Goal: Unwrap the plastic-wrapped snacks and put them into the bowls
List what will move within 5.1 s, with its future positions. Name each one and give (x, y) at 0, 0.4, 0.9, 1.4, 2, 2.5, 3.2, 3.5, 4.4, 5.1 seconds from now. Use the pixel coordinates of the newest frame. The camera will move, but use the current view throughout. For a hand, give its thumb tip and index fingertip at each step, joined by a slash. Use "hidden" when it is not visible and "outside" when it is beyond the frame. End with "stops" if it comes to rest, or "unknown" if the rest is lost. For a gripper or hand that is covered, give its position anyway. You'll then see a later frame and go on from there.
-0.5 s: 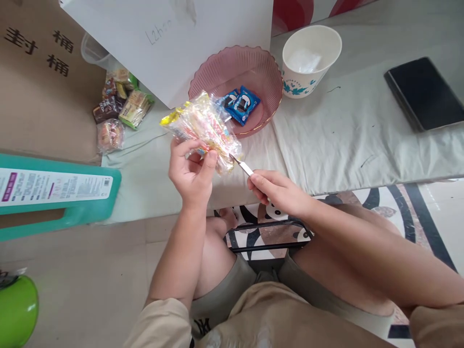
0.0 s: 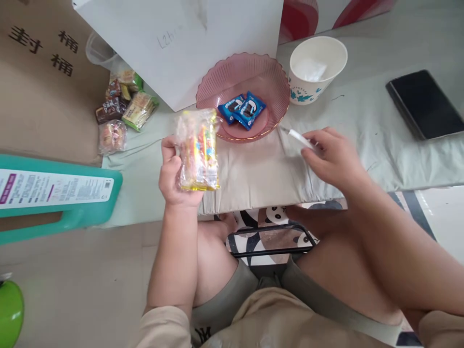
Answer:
yellow snack bars: (199, 158) (244, 184) (258, 176) (256, 174) (253, 172) (258, 171) (253, 171) (253, 172) (248, 181) (245, 185)
clear plastic wrap: (197, 149) (247, 182) (262, 176) (261, 173) (254, 174) (256, 167) (241, 158) (243, 160) (246, 172) (236, 176)
white utility knife: (303, 141) (321, 137) (321, 142) stops
left hand: (171, 150)/(188, 141) (243, 199)/(235, 157) (247, 181)/(255, 161) (221, 179)/(230, 177) (222, 184)/(226, 167) (221, 172)/(219, 158) (182, 146)/(181, 147) (191, 159)/(186, 155) (211, 204)/(213, 210) (207, 175)/(197, 157)
right hand: (301, 152)/(296, 148) (323, 149)/(317, 133) (282, 166)/(282, 143) (298, 159)/(290, 147) (281, 175)/(275, 162) (309, 140)/(304, 136) (271, 169)/(269, 172) (272, 184)/(266, 183) (264, 199)/(267, 200) (254, 204)/(237, 179)

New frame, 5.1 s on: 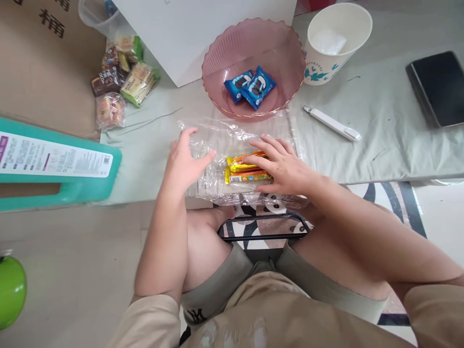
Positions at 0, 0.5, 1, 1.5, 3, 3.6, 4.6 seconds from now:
yellow snack bars: (248, 167) (243, 165) (245, 165) (255, 157) (257, 99) stops
clear plastic wrap: (239, 158) (244, 152) (247, 152) (243, 155) (263, 169) (269, 164) (259, 156)
left hand: (210, 155)/(200, 136) (208, 143)/(216, 137) (217, 134)/(232, 134) (216, 134)/(229, 132) (240, 168)/(247, 144) (234, 177)/(235, 141) (223, 147)/(219, 132)
right hand: (256, 187)/(241, 160) (250, 176)/(241, 153) (257, 171)/(249, 157) (264, 170)/(253, 145) (290, 149)/(286, 131) (339, 128)/(335, 109) (263, 185)/(259, 187)

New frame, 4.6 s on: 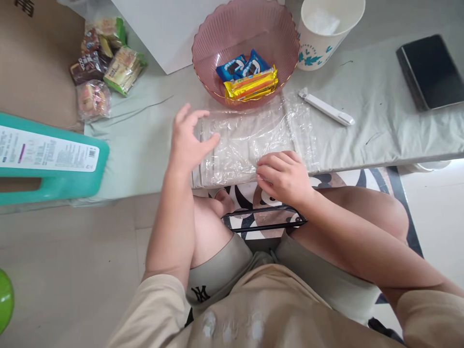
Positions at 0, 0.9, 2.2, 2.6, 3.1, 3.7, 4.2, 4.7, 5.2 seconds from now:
clear plastic wrap: (254, 145) (253, 141) (271, 140) (269, 143) (260, 143) (261, 149) (262, 145) (264, 144) (266, 143)
left hand: (217, 136)/(211, 120) (225, 181)/(225, 183) (209, 140)/(197, 140) (218, 142)/(208, 129) (215, 130)/(206, 115) (227, 150)/(218, 116) (221, 137)/(213, 120) (216, 133)/(211, 130) (232, 137)/(232, 134)
right hand: (258, 174)/(255, 177) (258, 174)/(255, 175) (320, 135)/(325, 136) (319, 129)/(322, 135) (310, 126)/(315, 130) (315, 144)/(317, 149) (312, 129)/(309, 137) (327, 122)/(317, 128) (317, 134)/(312, 137)

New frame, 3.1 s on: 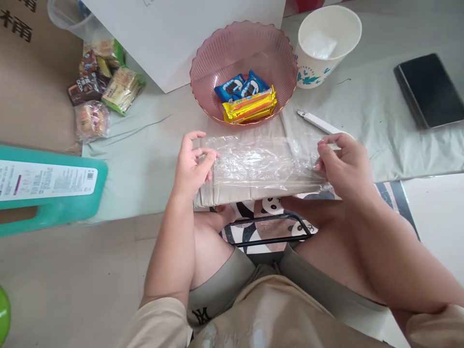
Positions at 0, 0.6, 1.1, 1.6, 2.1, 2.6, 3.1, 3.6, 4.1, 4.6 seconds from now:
clear plastic wrap: (262, 162) (263, 169) (264, 164) (266, 164) (268, 161) (269, 171) (264, 173) (263, 163) (261, 166) (262, 161)
left hand: (216, 151)/(206, 135) (229, 170)/(218, 136) (222, 157)/(214, 139) (217, 152)/(212, 148) (233, 158)/(233, 153) (227, 165)/(225, 166) (227, 152)/(229, 158) (220, 144)/(214, 145) (218, 146)/(216, 141) (215, 141)/(207, 135)
right hand: (313, 146)/(318, 149) (318, 163)/(321, 169) (315, 148)/(312, 155) (330, 144)/(320, 149) (320, 153)/(314, 155) (327, 143)/(320, 146) (308, 152)/(310, 156) (315, 140)/(316, 145) (264, 192)/(259, 179) (265, 182)/(257, 180)

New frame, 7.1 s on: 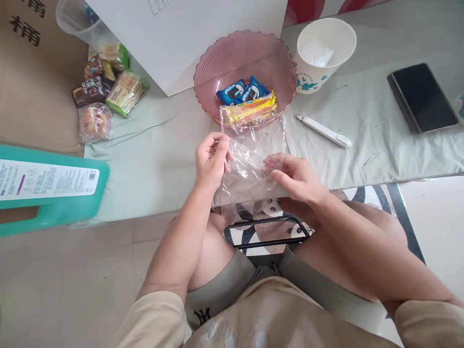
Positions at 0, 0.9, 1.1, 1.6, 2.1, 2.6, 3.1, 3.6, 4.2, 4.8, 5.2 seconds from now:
clear plastic wrap: (252, 158) (269, 186) (265, 184) (265, 173) (267, 163) (263, 160) (262, 170) (261, 163) (258, 165) (251, 154) (268, 167)
left hand: (231, 135)/(228, 144) (246, 158)/(246, 162) (240, 160)/(244, 164) (232, 159)/(242, 161) (256, 159)/(250, 151) (256, 162)/(250, 156) (244, 161)/(242, 160) (241, 167)/(240, 152) (254, 164)/(256, 148) (255, 153)/(249, 155) (262, 170)/(266, 170)
right hand: (268, 174)/(261, 169) (280, 162)/(279, 162) (279, 158)/(285, 166) (294, 142)/(288, 125) (279, 155)/(286, 127) (271, 162)/(275, 160) (281, 157)/(282, 155) (288, 162)/(277, 165) (259, 182)/(266, 186) (270, 170)/(268, 157) (275, 168)/(268, 168)

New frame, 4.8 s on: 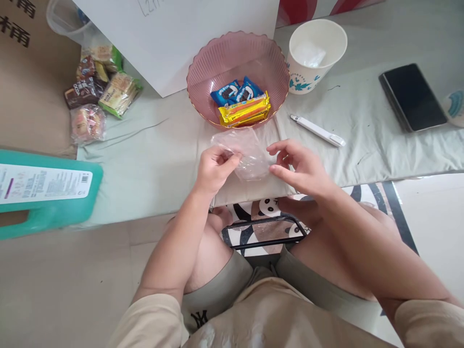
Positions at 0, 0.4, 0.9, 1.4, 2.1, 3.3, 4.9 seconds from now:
clear plastic wrap: (245, 155) (262, 168) (258, 166) (260, 163) (262, 163) (305, 38) hidden
left hand: (248, 154)/(243, 156) (256, 171)/(260, 171) (256, 183)/(254, 180) (252, 167)/(252, 169) (246, 167)/(251, 156) (293, 65)/(291, 62) (135, 122)/(142, 141)
right hand: (263, 171)/(262, 158) (269, 168)/(263, 169) (262, 178)/(261, 179) (264, 165)/(261, 154) (269, 158)/(271, 139) (343, 91)/(332, 98) (143, 140)/(125, 141)

